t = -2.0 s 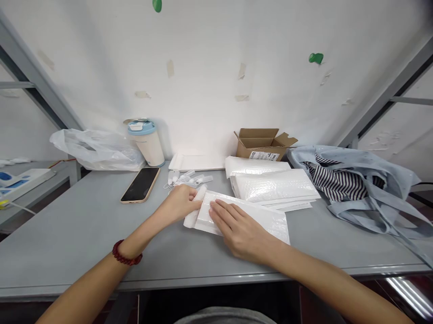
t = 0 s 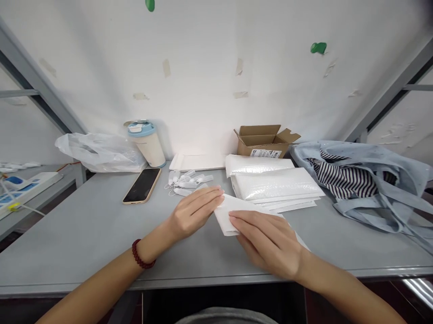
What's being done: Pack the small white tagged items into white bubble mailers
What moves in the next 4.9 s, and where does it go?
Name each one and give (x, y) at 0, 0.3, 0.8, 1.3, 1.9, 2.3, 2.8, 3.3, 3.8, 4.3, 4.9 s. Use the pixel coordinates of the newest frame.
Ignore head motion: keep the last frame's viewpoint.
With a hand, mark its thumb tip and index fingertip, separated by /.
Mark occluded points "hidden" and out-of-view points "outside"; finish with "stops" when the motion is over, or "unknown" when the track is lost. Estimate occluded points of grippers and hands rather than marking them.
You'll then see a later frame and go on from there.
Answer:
white bubble mailer: (257, 222) (264, 195) (264, 167) (264, 162) stops
white bubble mailer: (198, 161) (198, 161) (198, 161) (198, 161) (198, 161) (198, 161) (198, 161) (200, 160) (184, 146) (202, 179) (216, 181)
left hand: (215, 207)/(228, 202) (213, 191)/(217, 194) (239, 171)/(234, 175) (239, 162)/(229, 170) (218, 161)/(216, 166) (203, 166)/(202, 168) (204, 166)/(203, 168) (202, 167)/(209, 165) (186, 153)/(189, 154) (211, 188)/(217, 182) (192, 182)/(194, 179)
right hand: (243, 228)/(230, 224) (250, 201)/(248, 184) (284, 161)/(299, 151) (284, 165)/(291, 160) (290, 161)/(305, 156) (272, 162)/(277, 155) (264, 167)/(267, 161) (260, 169)/(263, 164) (258, 172)/(259, 164) (247, 186)/(230, 177) (241, 195)/(233, 173)

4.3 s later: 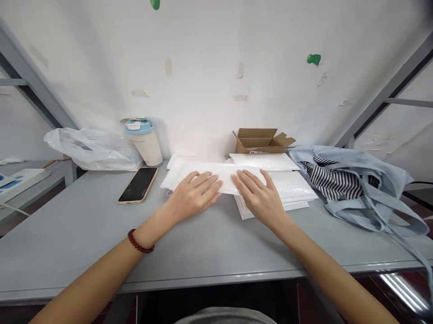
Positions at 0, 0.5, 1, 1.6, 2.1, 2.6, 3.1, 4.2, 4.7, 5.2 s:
white bubble mailer: (213, 177) (229, 179) (236, 208) (238, 252) (239, 245) (242, 238) (239, 238) stops
small white tagged item: hidden hidden hidden (200, 190) (196, 201) hidden hidden hidden hidden hidden
small white tagged item: hidden hidden hidden hidden hidden hidden hidden (190, 178) (196, 188) hidden
left hand: (210, 188)/(216, 182) (192, 182)/(194, 180) (208, 195)/(204, 200) (197, 194)/(199, 190) (196, 208)/(203, 206) (179, 197)/(181, 192) (189, 200)/(192, 197) (195, 173)/(195, 178) (197, 183)/(199, 185) (207, 199)/(210, 204)
right hand: (245, 187)/(229, 177) (240, 196)/(232, 174) (231, 214)/(224, 186) (222, 246)/(213, 209) (221, 234)/(214, 202) (221, 227)/(217, 197) (222, 230)/(215, 201) (222, 230)/(215, 202) (222, 227)/(218, 199) (221, 225)/(218, 198)

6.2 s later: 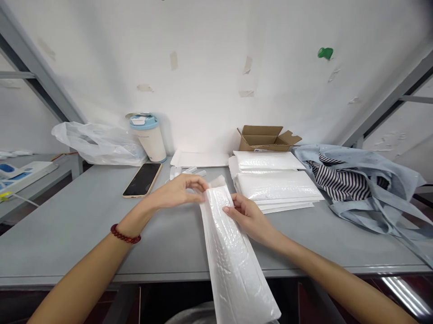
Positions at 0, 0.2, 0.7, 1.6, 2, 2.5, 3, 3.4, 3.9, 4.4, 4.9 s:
white bubble mailer: (233, 257) (222, 252) (211, 254) (290, 174) (272, 171) (273, 153) (270, 156) stops
white bubble mailer: (200, 158) (200, 158) (200, 158) (200, 158) (200, 158) (200, 158) (200, 158) (200, 158) (205, 157) (187, 148) (209, 186)
left hand: (207, 201)/(210, 193) (210, 188)/(212, 184) (210, 195)/(212, 190) (219, 187)/(214, 195) (240, 161)/(231, 169) (246, 147)/(237, 147) (213, 161)/(214, 159) (205, 167)/(208, 167) (205, 165)/(209, 164) (188, 158)/(192, 158) (167, 163)/(174, 147)
right hand: (223, 206)/(221, 205) (226, 202)/(227, 203) (229, 201)/(227, 189) unknown

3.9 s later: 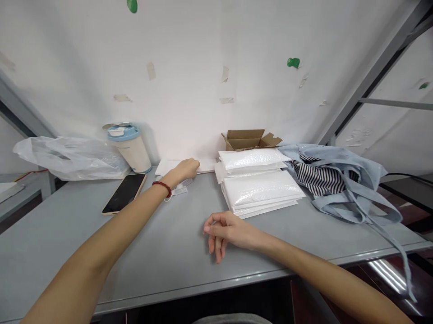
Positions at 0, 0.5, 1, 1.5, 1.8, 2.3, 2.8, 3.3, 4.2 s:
white bubble mailer: (187, 166) (165, 159) (168, 206) (173, 235) (206, 251) (209, 256) (210, 252) (209, 254) (215, 256)
small white tagged item: hidden hidden hidden hidden hidden (179, 192) (178, 207) hidden hidden
left hand: (192, 172)/(196, 171) (172, 166)/(178, 166) (149, 174)/(157, 157) (158, 187)/(161, 190) (190, 208)/(192, 211) (175, 197)/(174, 195) (179, 209)/(182, 206) (186, 222)/(194, 229) (164, 186)/(163, 187)
right hand: (203, 230)/(207, 234) (210, 213)/(208, 208) (213, 219)/(197, 209) (199, 297)/(184, 229) (198, 262)/(200, 207) (198, 250)/(201, 210) (203, 245)/(202, 210) stops

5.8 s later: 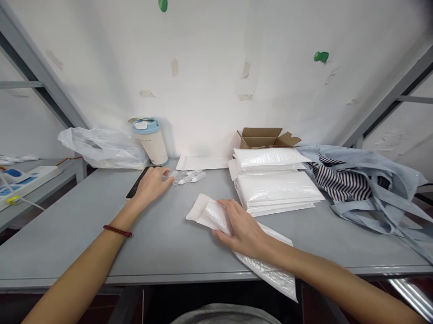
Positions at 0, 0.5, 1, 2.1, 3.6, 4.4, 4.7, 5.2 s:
white bubble mailer: (245, 244) (244, 243) (245, 242) (231, 257) (250, 267) (285, 183) (286, 179) (284, 179)
small white tagged item: (172, 176) (190, 189) hidden hidden hidden hidden hidden hidden
left hand: (176, 177)/(173, 177) (185, 194)/(186, 193) (206, 211)/(210, 220) (210, 196)/(211, 196) (211, 221)/(218, 210) (254, 174)/(238, 180) (245, 173)/(240, 177) (204, 170)/(206, 166)
right hand: (217, 232)/(216, 205) (217, 230)/(216, 204) (217, 229)/(217, 202) (227, 203)/(227, 210) (231, 205)/(224, 204) (219, 249)/(210, 254) (219, 248)/(212, 252) (214, 239)/(214, 244)

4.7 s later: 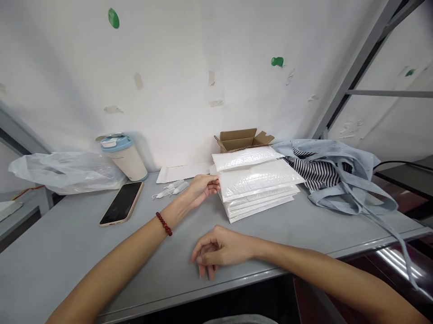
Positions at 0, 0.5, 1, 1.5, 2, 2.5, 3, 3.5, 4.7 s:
white bubble mailer: (183, 172) (187, 170) (171, 161) (178, 203) (184, 237) (212, 238) (214, 239) stops
left hand: (223, 178)/(219, 183) (185, 180)/(188, 175) (174, 168)/(177, 171) (164, 193)/(173, 185) (159, 212)/(161, 213) (176, 203)/(169, 211) (154, 200)/(155, 202) (170, 213)/(171, 215) unknown
right hand: (201, 262)/(194, 268) (196, 253)/(196, 259) (203, 232)/(197, 232) (209, 222)/(199, 211) (190, 283)/(189, 215) (207, 243)/(197, 213) (206, 239)/(201, 215) stops

